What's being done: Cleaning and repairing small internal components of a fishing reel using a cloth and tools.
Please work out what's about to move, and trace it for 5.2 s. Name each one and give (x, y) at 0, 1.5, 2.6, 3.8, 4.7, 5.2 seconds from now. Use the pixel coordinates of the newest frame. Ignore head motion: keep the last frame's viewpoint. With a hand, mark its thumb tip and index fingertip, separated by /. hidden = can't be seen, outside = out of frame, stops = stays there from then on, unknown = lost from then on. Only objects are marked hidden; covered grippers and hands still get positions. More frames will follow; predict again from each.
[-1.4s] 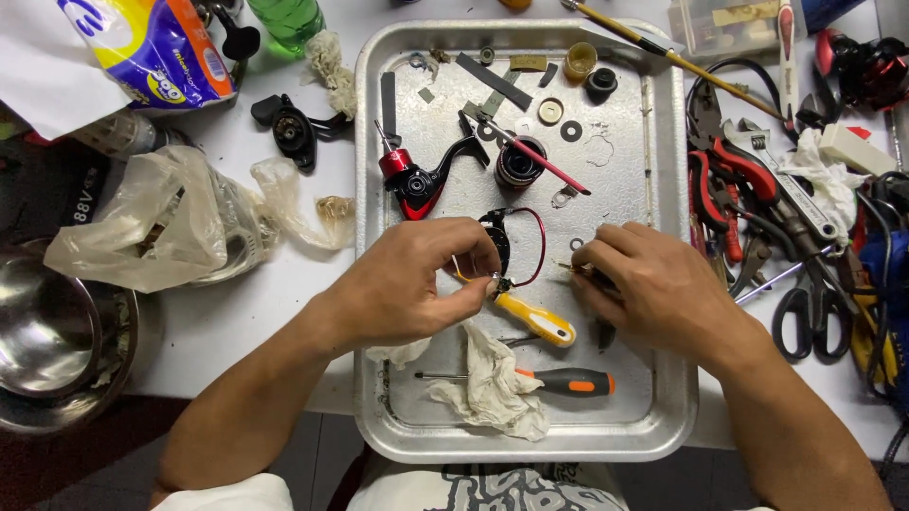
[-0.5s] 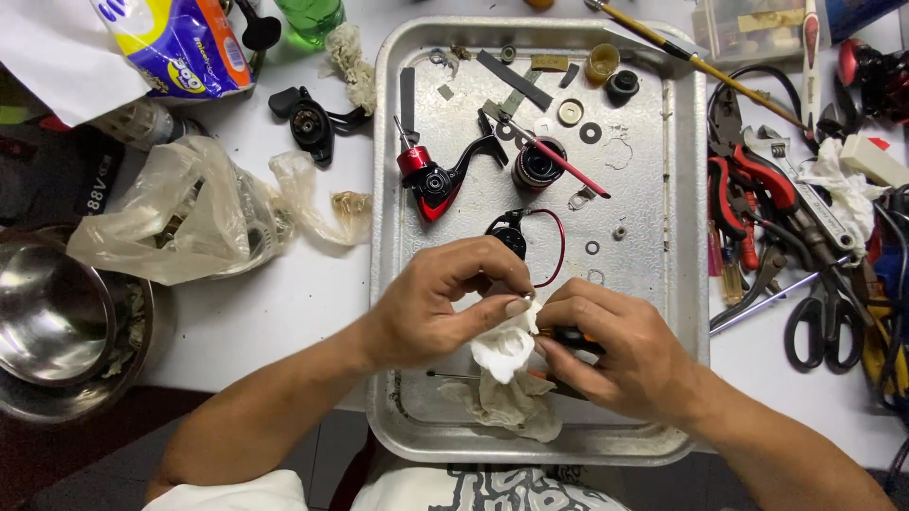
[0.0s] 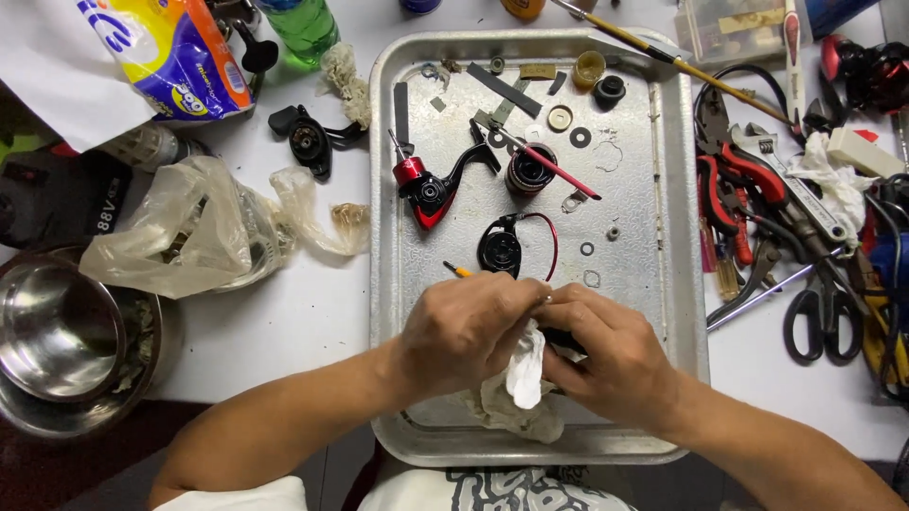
small white tissue: (525, 366) (438, 301) stops
small black and orange precision screwdriver: (562, 341) (682, 235) (719, 215) (707, 155) (707, 199) (707, 221)
small brass gear with silver bearing: hidden hidden (627, 174) (613, 124) (615, 137) (605, 144)
left hand: (536, 308)/(543, 289) (485, 287)/(484, 283) (611, 184)/(617, 166) (613, 127)/(614, 120) (610, 138)/(611, 129) (603, 144)/(602, 138)
right hand: (532, 337)/(540, 319) (635, 230)/(643, 199) (660, 205)/(635, 197) (640, 150)/(613, 156) (641, 150)/(611, 191) (635, 149)/(608, 204)

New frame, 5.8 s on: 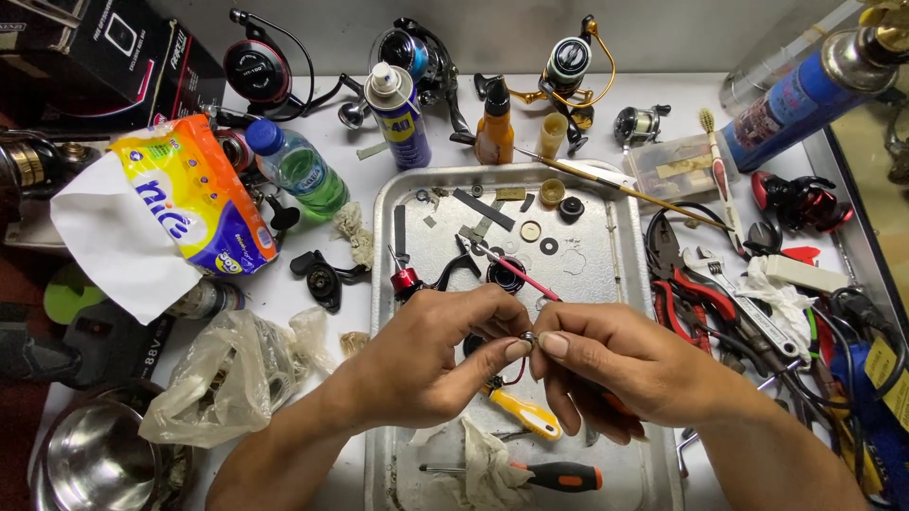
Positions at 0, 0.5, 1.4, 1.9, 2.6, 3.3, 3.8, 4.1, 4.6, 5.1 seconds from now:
small black and orange precision screwdriver: (608, 399) (603, 397) hidden hidden hidden (605, 390) (611, 394) (609, 390) (601, 381) (592, 326)
right hand: (546, 340)/(543, 378) (545, 338)/(540, 376) (547, 336)/(546, 380) (553, 334)/(536, 376) (552, 335)/(532, 376) (548, 331)/(536, 373) (551, 335)/(536, 377) (549, 333)/(536, 378) (549, 328)/(537, 372) (546, 334)/(545, 338)

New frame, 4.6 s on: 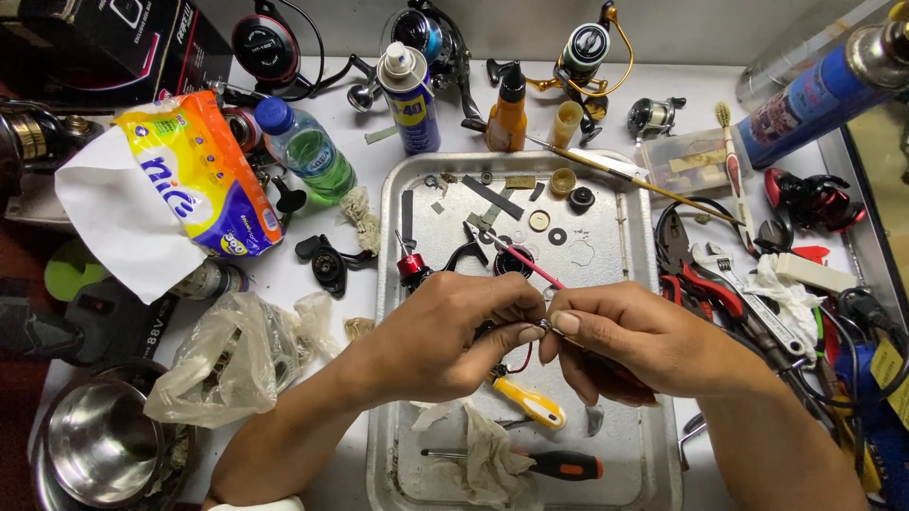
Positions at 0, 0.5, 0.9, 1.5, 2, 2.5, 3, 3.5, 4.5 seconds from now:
small black and orange precision screwdriver: (614, 372) (606, 317) (605, 312) (601, 316) (602, 317) (610, 317) (617, 318) (621, 324) (618, 333)
small brass gear with silver bearing: (545, 325) (548, 327) (548, 322) (550, 326) (548, 323) (551, 323) (545, 303) (548, 300) (549, 314)
left hand: (534, 330)/(533, 323) (543, 336)/(541, 328) (547, 337)/(545, 320) (546, 336)/(539, 324) (541, 327)/(543, 319) (543, 326)/(544, 318) (538, 317)/(537, 305) (539, 315)/(533, 299) (538, 319)/(536, 312)
right hand: (562, 317)/(547, 361) (560, 323)/(557, 328) (562, 315)/(559, 324) (559, 320)/(560, 340) (560, 321)/(554, 337) (563, 323)/(555, 323) (575, 319)/(543, 278) (577, 325)/(562, 313) (568, 334)/(557, 333)

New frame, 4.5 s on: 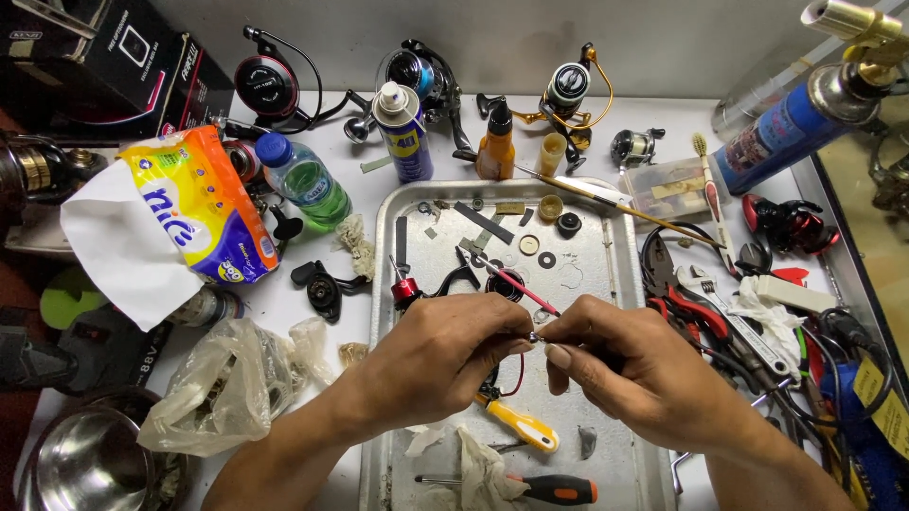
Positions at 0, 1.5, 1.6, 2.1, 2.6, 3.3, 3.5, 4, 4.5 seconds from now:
small black and orange precision screwdriver: (602, 355) (607, 354) (608, 355) (607, 355) (604, 354) (600, 347) (597, 349) (598, 341) (592, 336)
small brass gear with silver bearing: (535, 338) (540, 344) (540, 345) (540, 346) (539, 347) (543, 347) (545, 354) (542, 341) (539, 336)
left hand: (525, 342)/(523, 336) (529, 351)/(526, 343) (528, 351)/(526, 344) (527, 354)/(526, 344) (525, 354)/(525, 346) (533, 357)/(533, 349) (536, 362)/(535, 352) (532, 346)/(531, 333) (528, 334)/(532, 329)
right hand: (554, 356)/(545, 355) (562, 357)/(545, 363) (563, 359)/(545, 363) (560, 356)/(544, 366) (558, 357)/(546, 366) (554, 348)/(558, 353) (554, 353)/(554, 353) (550, 348)/(550, 342) (545, 342)/(545, 337)

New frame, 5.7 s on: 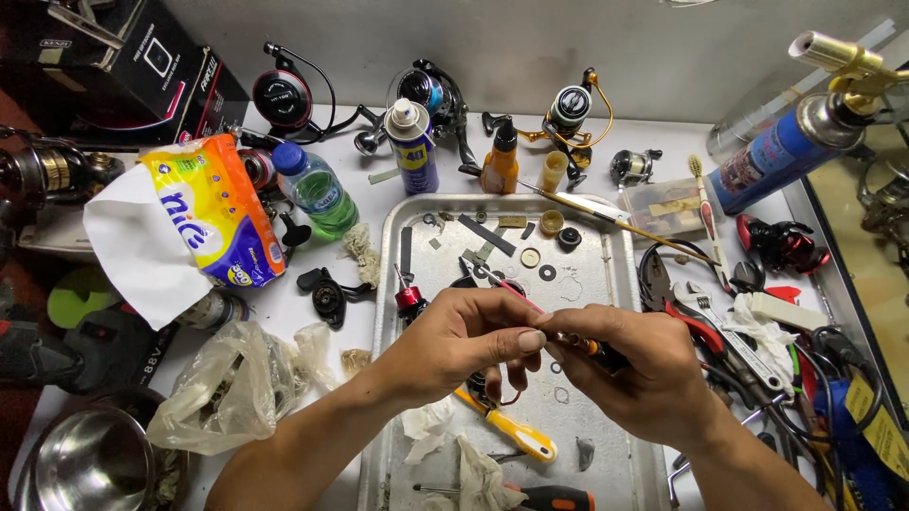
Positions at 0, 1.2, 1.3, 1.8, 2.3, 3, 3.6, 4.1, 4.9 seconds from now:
small black and orange precision screwdriver: (596, 351) (600, 356) (601, 352) (598, 357) (619, 341) (614, 353) (627, 344) (623, 347) (621, 353)
small brass gear with silver bearing: hidden (547, 336) (545, 329) (538, 327) (531, 325) (533, 321) (531, 317) (531, 322) (532, 329)
left hand: (535, 341)/(548, 334) (535, 335)/(541, 323) (536, 343)/(540, 328) (534, 346)/(546, 327) (526, 337)/(538, 317) (531, 330)/(538, 314) (528, 326)/(537, 309) (532, 331)/(536, 309) (531, 334)/(533, 318)
right hand: (555, 352)/(545, 324) (557, 354)/(541, 313) (557, 354)/(548, 313) (556, 353)/(546, 326) (594, 342)/(573, 310) (581, 352)/(566, 321) (588, 350)/(564, 320) (585, 359)/(563, 324) (588, 361)/(563, 331)

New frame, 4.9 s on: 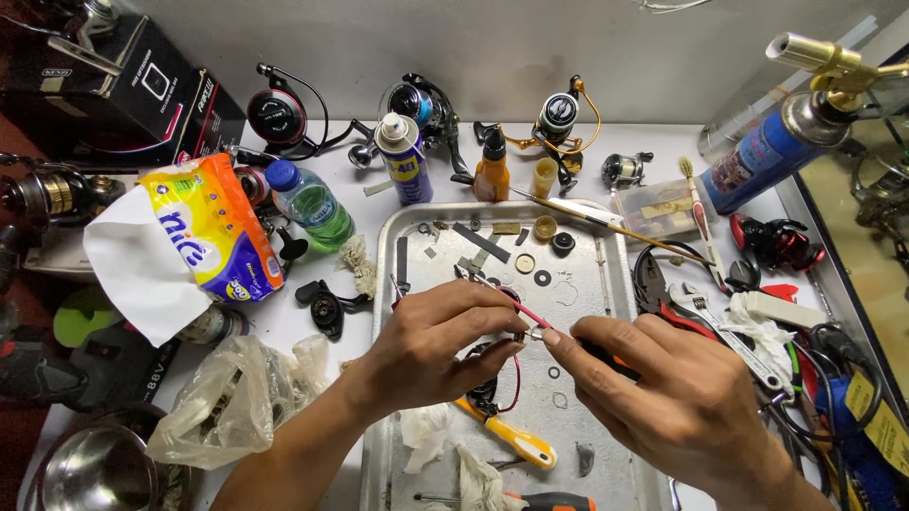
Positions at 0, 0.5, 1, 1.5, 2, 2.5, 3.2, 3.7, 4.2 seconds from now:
small black and orange precision screwdriver: (608, 358) (615, 354) (616, 356) (617, 357) (604, 370) (605, 375) (605, 368) (620, 341) (622, 348)
right hand: (576, 366)/(550, 337) (587, 369)/(556, 344) (581, 375)/(553, 349) (588, 365)/(580, 331) (567, 363)/(557, 333) (569, 369)/(557, 338) (568, 363)/(558, 335) (576, 344)/(559, 323) (578, 356)/(565, 335)

